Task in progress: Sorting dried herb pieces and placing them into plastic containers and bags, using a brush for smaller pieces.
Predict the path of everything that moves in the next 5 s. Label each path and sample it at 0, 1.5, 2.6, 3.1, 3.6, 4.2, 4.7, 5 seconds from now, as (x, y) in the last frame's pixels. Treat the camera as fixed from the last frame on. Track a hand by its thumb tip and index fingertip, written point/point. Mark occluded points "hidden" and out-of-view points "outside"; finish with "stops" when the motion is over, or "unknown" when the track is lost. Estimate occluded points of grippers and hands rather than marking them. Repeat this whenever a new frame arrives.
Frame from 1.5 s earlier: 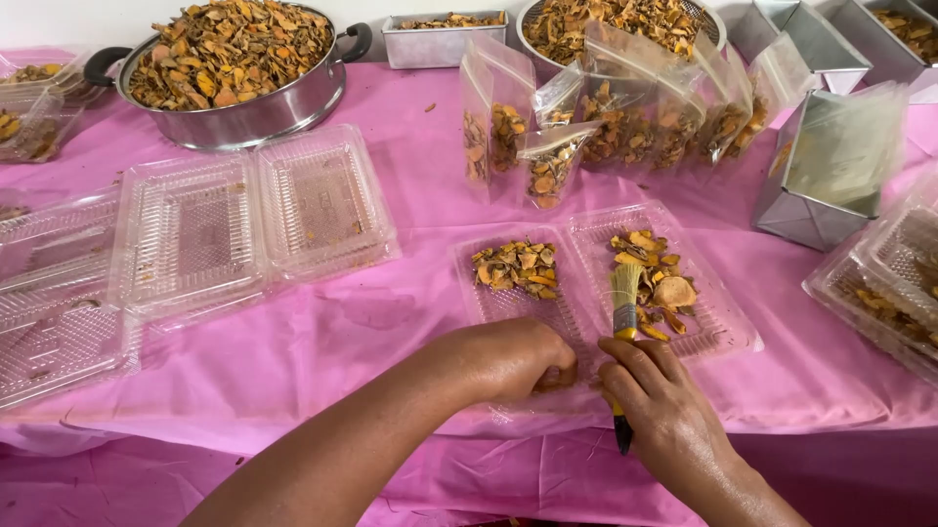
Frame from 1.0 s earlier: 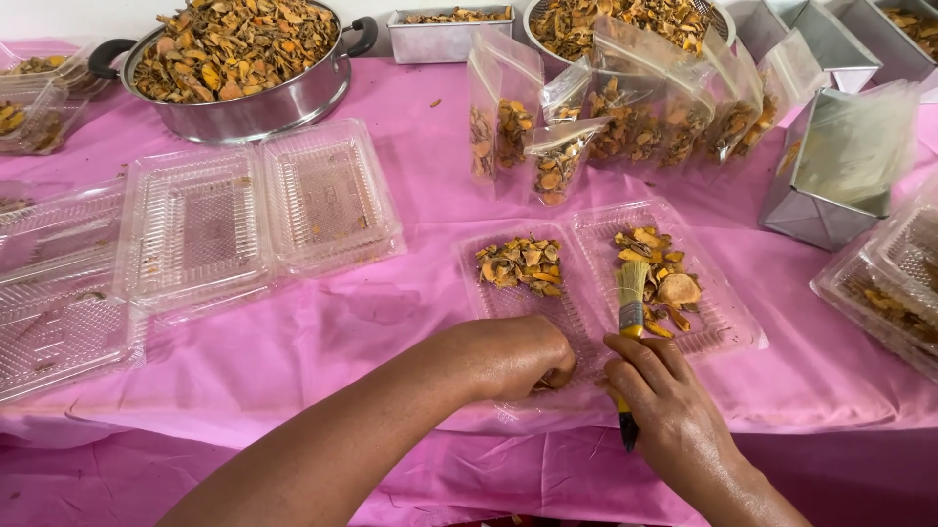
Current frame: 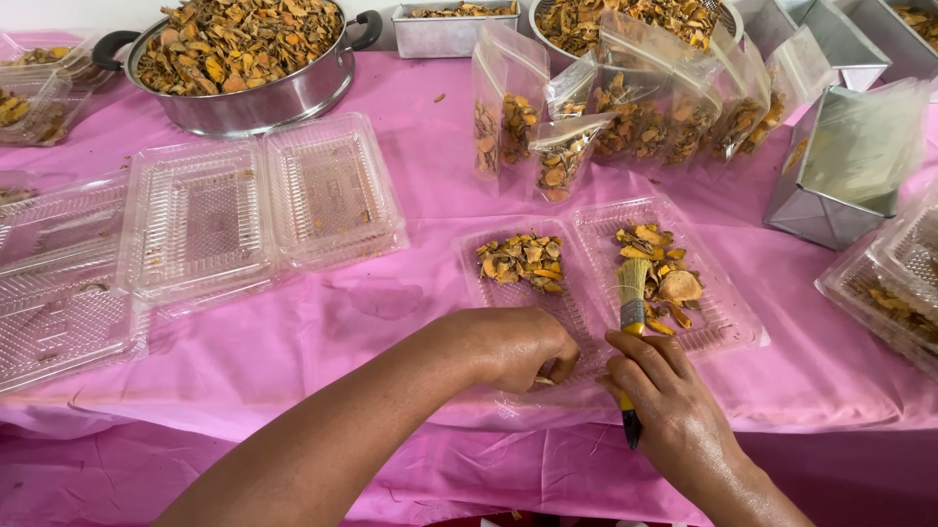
yellow-handled paintbrush: (632, 341) (630, 339) (669, 350) (690, 330) (687, 349) (670, 362) (678, 361) (689, 375)
pale dried herb slice: (542, 381) (550, 379) (557, 296) (552, 300) hidden hidden hidden hidden
small orange herb piece: hidden hidden (511, 387) (511, 387) (511, 387) (534, 353) (552, 326) (563, 310)
left hand: (524, 371)/(547, 391) (527, 385)/(550, 397) (551, 318)/(560, 286) (547, 318)/(559, 293) (497, 250)/(538, 207) (499, 405)/(511, 400) (561, 339)/(553, 336) (563, 316)/(573, 284)
right hand: (603, 380)/(609, 374) (612, 377)/(607, 375) (680, 392)/(687, 366) (699, 340)/(696, 345) (689, 367)/(685, 360) (675, 382)/(675, 375) (683, 385)/(683, 377) (711, 415)/(703, 401)

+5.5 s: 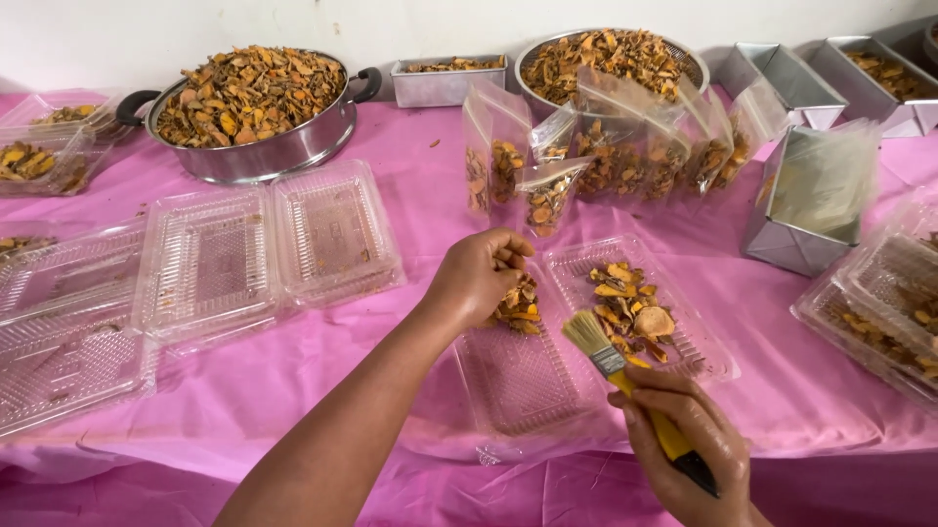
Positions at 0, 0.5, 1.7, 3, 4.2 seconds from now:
yellow-handled paintbrush: (630, 392) (616, 380) (634, 281) (661, 289) (636, 311)
clear clamshell container with herb pieces: (580, 337) (573, 332) (568, 359) (543, 294) (550, 296)
left hand: (519, 276)/(531, 260) (468, 294)/(480, 292) (567, 473)/(550, 397) (558, 382)/(588, 343) (597, 329)/(600, 294)
right hand: (625, 411)/(628, 400) (602, 429)/(597, 409) (637, 301)/(618, 288) (681, 324)/(646, 300) (807, 200)/(852, 179)

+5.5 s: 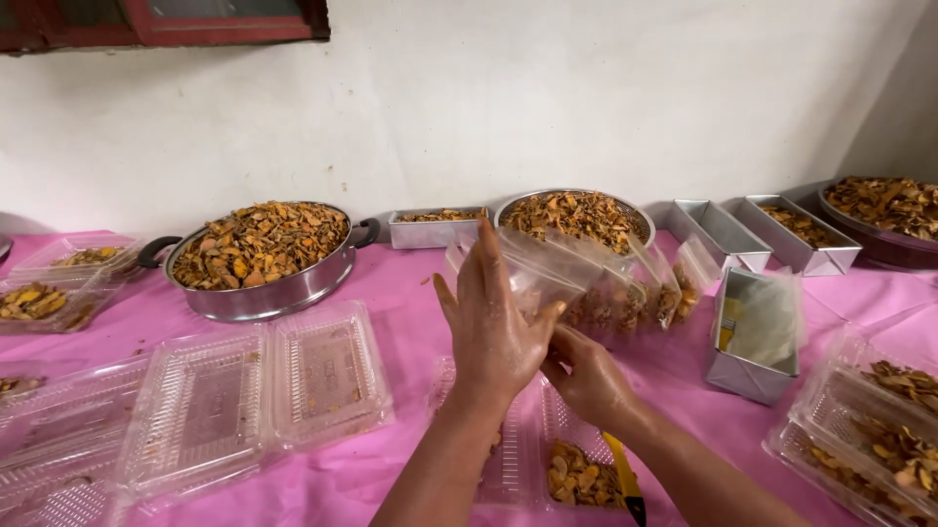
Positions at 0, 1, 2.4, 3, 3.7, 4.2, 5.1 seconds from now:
clear zip bag: (520, 285) (512, 350) (528, 358) (505, 357) (483, 371) (478, 374) (482, 379)
left hand: (564, 306)/(480, 218) (572, 392)/(548, 288) (553, 387)/(586, 319) (532, 376)/(554, 302) (509, 407)/(541, 363) (499, 401)/(532, 349) (497, 398)/(529, 337)
right hand: (533, 363)/(529, 348) (586, 345)/(579, 337) (567, 364)/(561, 347) (590, 342)/(579, 323) (583, 459)/(557, 422) (568, 465)/(543, 429) (575, 468)/(537, 430)

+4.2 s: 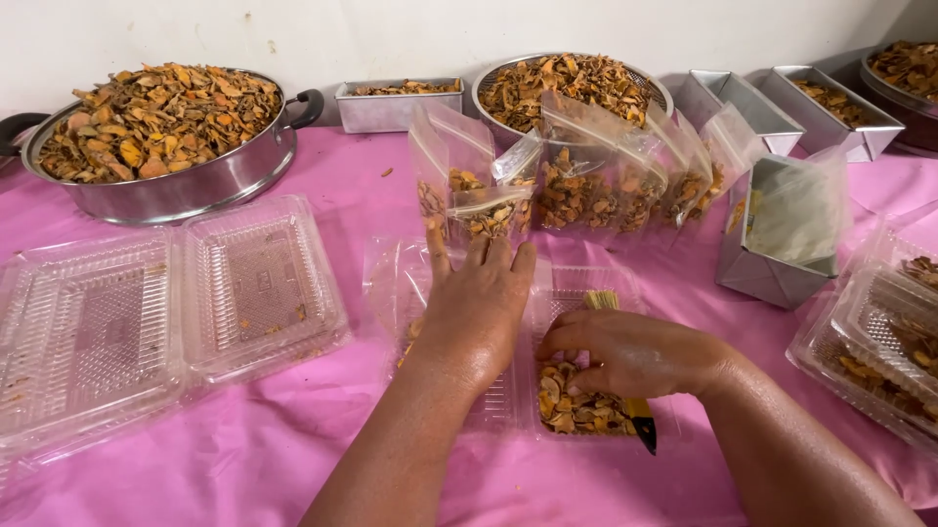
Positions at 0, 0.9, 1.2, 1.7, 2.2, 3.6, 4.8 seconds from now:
clear zip bag: (457, 287) (462, 293) (465, 294) (479, 299) (496, 295) (548, 221) (512, 279)
bunch of dried herb pieces: hidden (583, 372) (583, 371) (607, 313) (577, 286) hidden hidden
left hand: (485, 319)/(526, 254) (481, 316)/(523, 238) (484, 318)/(526, 239) (500, 316)/(541, 234) (531, 317)/(555, 225) (577, 240)/(506, 134) (550, 320)/(556, 197)
right hand: (568, 390)/(536, 348) (575, 392)/(529, 349) (579, 391)/(531, 356) (612, 331)/(593, 319) (580, 280)/(581, 248) (563, 346)/(564, 203) (579, 414)/(546, 388)

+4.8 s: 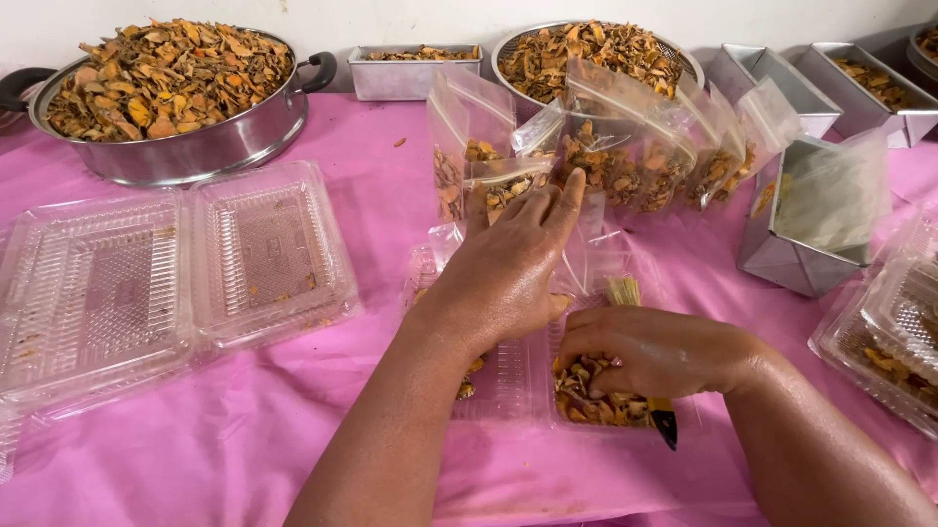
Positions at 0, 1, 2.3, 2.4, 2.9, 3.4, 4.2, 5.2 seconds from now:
yellow-handled paintbrush: (646, 366) (646, 366) (646, 366) (646, 366) (637, 345) (653, 340) hidden (426, 291)
clear zip bag: (528, 256) (523, 253) (562, 198) (564, 200) (561, 210) (551, 175) (538, 150) (547, 233)
bunch of dried herb pieces: (589, 369) (616, 236) hidden hidden hidden hidden hidden hidden
left hand: (565, 299)/(579, 171) (559, 307)/(573, 178) (597, 270)/(559, 122) (600, 273)/(565, 127) (593, 279)/(565, 137) (584, 249)/(533, 106) (578, 217)/(495, 73) (574, 305)/(585, 171)
right hand: (591, 396)/(557, 369) (616, 246)/(619, 223) (600, 399)/(554, 351) (614, 400)/(559, 359) (619, 334)/(615, 305) (650, 326)/(613, 289) (590, 294)/(572, 264) (673, 243)/(663, 226)

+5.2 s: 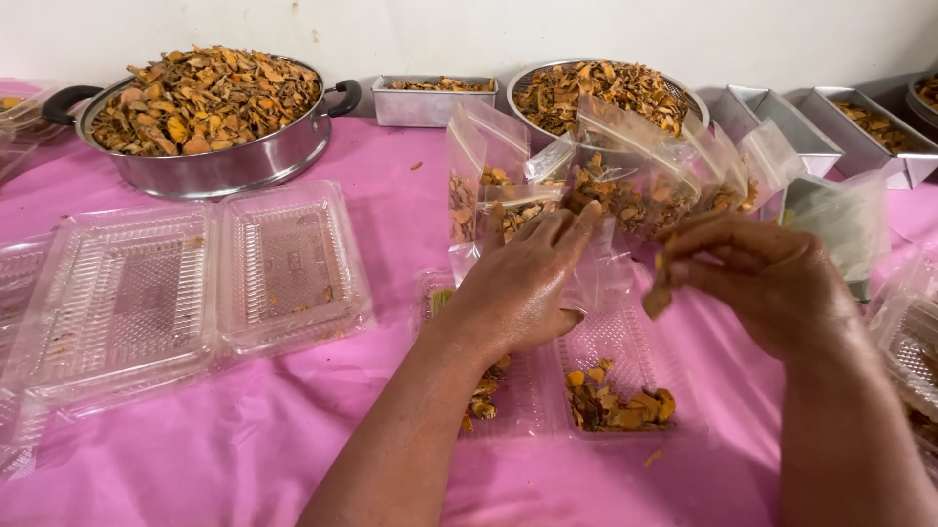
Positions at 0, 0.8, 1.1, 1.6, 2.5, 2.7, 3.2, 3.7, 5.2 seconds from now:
clear zip bag: (557, 261) (588, 251) (585, 236) (610, 270) (604, 265) (599, 264) (600, 266) (605, 282) (619, 286)
bunch of dried herb pieces: (660, 285) (583, 280) (579, 271) hidden hidden hidden hidden hidden (591, 305)
curved dried herb slice: (652, 458) (652, 458) (651, 503) hidden hidden hidden hidden hidden hidden
bunch of dried herb pieces: hidden hidden hidden hidden (613, 392) (619, 398) (599, 405) (627, 388) hidden
left hand: (581, 331)/(595, 204) (634, 277)/(569, 145) (625, 278)/(570, 121) (614, 331)/(623, 185) (604, 331)/(614, 188) (606, 325)/(606, 187) (602, 329)/(612, 192) (596, 349)/(626, 216) (622, 344)/(633, 209)
right hand: (678, 275)/(668, 259) (720, 407)/(707, 398) outside/(645, 526) (730, 313)/(733, 296) (619, 403)/(599, 396) (612, 388)/(588, 371) (598, 431)/(555, 383) (618, 389)/(608, 377) (676, 241)/(666, 229)

